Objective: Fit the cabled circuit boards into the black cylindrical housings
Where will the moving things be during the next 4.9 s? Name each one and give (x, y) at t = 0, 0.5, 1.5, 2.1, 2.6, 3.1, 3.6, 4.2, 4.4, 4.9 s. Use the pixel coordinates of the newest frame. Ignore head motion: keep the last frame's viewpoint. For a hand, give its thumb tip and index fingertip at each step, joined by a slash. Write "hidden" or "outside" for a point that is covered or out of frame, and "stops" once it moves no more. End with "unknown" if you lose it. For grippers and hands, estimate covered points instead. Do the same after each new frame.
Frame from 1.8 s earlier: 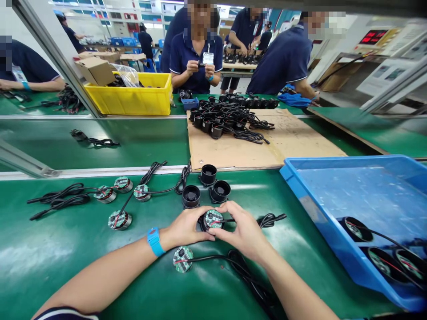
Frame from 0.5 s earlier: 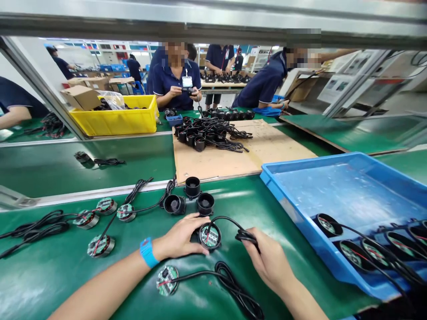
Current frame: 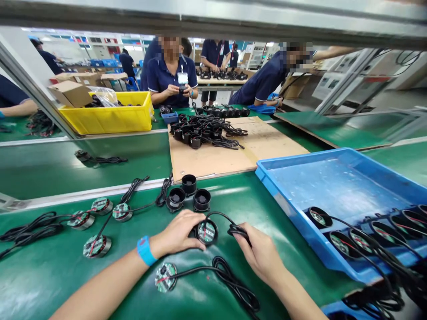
round circuit board with black cable: (206, 232) (210, 239) outside hidden hidden hidden hidden hidden hidden hidden
black cylindrical housing: (205, 234) (208, 241) outside hidden hidden hidden hidden hidden hidden hidden
round circuit board with black cable: (83, 156) (83, 156) hidden hidden (124, 137) (141, 235) (165, 270) (196, 224) (199, 212) (155, 224)
black cylindrical housing: (175, 199) (175, 199) (175, 199) (175, 199) (175, 199) (175, 199) (175, 199) (175, 199) (175, 199) (181, 233)
right hand: (238, 235)/(238, 238) (243, 239)/(248, 237) (411, 205)/outside unknown

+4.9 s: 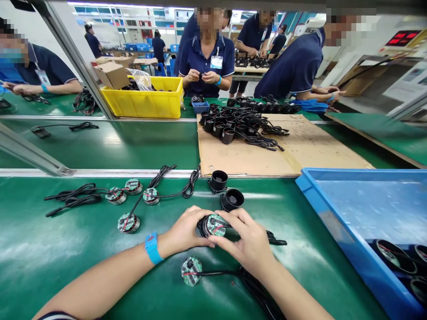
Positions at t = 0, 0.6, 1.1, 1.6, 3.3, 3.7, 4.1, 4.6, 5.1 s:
round circuit board with black cable: (216, 226) (218, 227) (253, 234) (265, 239) outside hidden hidden hidden hidden
black cylindrical housing: (206, 227) (216, 228) (246, 232) (255, 236) outside hidden hidden hidden hidden
round circuit board with black cable: (191, 270) (191, 270) (191, 270) (191, 270) (191, 270) (191, 270) (191, 270) (193, 271) (206, 236)
black cylindrical housing: (233, 200) (233, 200) (233, 200) (233, 200) (233, 200) (232, 201) (201, 219) (201, 220) (198, 236)
left hand: (216, 248)/(217, 216) (215, 253)/(216, 207) (215, 239)/(209, 199) (215, 238)/(209, 198) (218, 221)/(214, 195) (234, 211)/(235, 187) (211, 239)/(202, 199) (204, 241)/(197, 199) (198, 253)/(212, 225)
right hand: (213, 234)/(217, 212) (215, 237)/(217, 212) (248, 241)/(258, 217) (243, 241)/(251, 217) outside (406, 211)/(403, 211) (183, 318)/(199, 257) (186, 275)/(197, 266) (204, 249)/(206, 225)

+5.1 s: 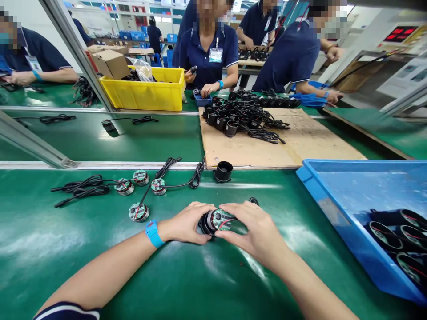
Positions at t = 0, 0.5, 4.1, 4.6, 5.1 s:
round circuit board with black cable: (110, 128) (110, 128) hidden hidden (196, 211)
left hand: (209, 238)/(221, 212) (221, 244)/(217, 212) unknown
right hand: (218, 232)/(219, 211) (227, 238)/(231, 199) (417, 214)/(426, 213) (394, 199)/(400, 199) (282, 213)/(276, 196)

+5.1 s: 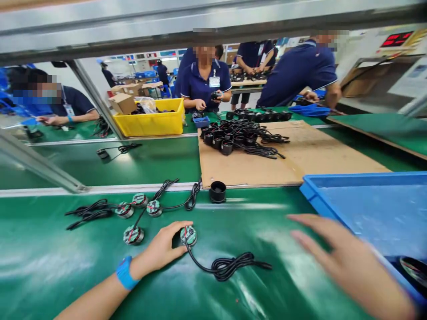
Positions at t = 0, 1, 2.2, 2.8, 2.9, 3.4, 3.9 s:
round circuit board with black cable: (188, 236) (182, 252) (220, 237) (210, 235) (206, 233) (210, 240) (220, 256)
black cylindrical housing: (218, 191) (218, 191) (208, 237) (209, 238) (205, 236) (210, 241) (220, 257)
left hand: (186, 247)/(193, 223) (180, 277)/(181, 246) (212, 259)/(211, 219) (215, 256)/(213, 224) (212, 253)/(210, 223) (215, 257)/(215, 224) (225, 291)/(228, 241)
right hand: (271, 241)/(266, 221) (183, 260)/(182, 243) (222, 246)/(225, 227) (217, 253)/(214, 223) (229, 252)/(228, 225) (266, 264)/(262, 259) (268, 274)/(264, 267)

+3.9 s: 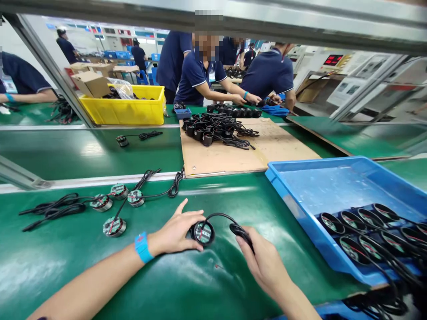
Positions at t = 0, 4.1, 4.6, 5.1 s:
round circuit board with black cable: (122, 140) hidden hidden (177, 233)
bunch of black cylindrical housings: hidden outside outside (234, 196)
right hand: (241, 238)/(238, 234) outside unknown

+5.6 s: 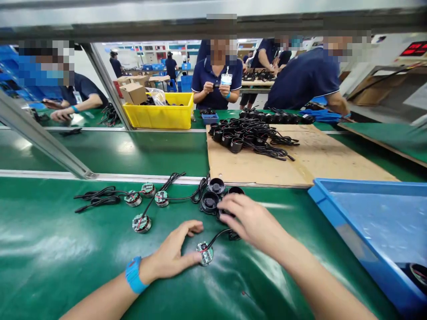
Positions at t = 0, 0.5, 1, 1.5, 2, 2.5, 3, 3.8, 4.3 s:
round circuit board with black cable: (204, 253) (218, 269) (229, 277) (229, 278) (232, 231) (223, 238) (229, 241) (251, 255) (260, 270)
black cylindrical housing: (253, 229) (229, 213) (223, 233) (222, 235) (217, 235) (215, 240) (232, 244) (251, 257) (263, 273)
left hand: (201, 250)/(202, 222) (218, 217)/(235, 206) (218, 246)/(221, 229) (210, 270)/(208, 239) (223, 260)/(220, 218) (226, 261)/(224, 223) (242, 268)/(238, 223) (254, 284)/(255, 241) (264, 298)/(266, 252)
right hand: (222, 219)/(215, 210) (221, 280)/(213, 255) (219, 287)/(231, 266) (218, 285)/(230, 272) (229, 244)/(235, 219) (219, 243)/(220, 221) (296, 268)/(288, 259) (316, 300)/(304, 291) (321, 303)/(313, 292)

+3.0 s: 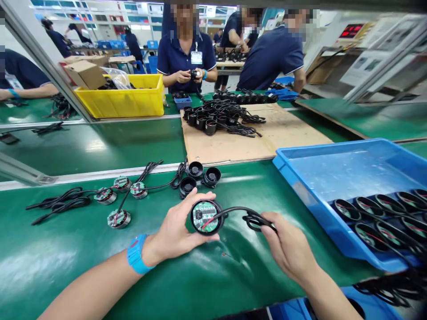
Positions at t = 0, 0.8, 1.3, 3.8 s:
round circuit board with black cable: (206, 216) (226, 223) (235, 233) hidden
black cylindrical housing: (206, 218) (226, 225) (236, 235) hidden
left hand: (218, 236)/(211, 198) (230, 246)/(229, 211) (238, 254)/(239, 218) (138, 199)/(147, 179)
right hand: (260, 224)/(255, 219) (274, 243)/(266, 240) (279, 245)/(274, 239) (224, 238)/(223, 230)

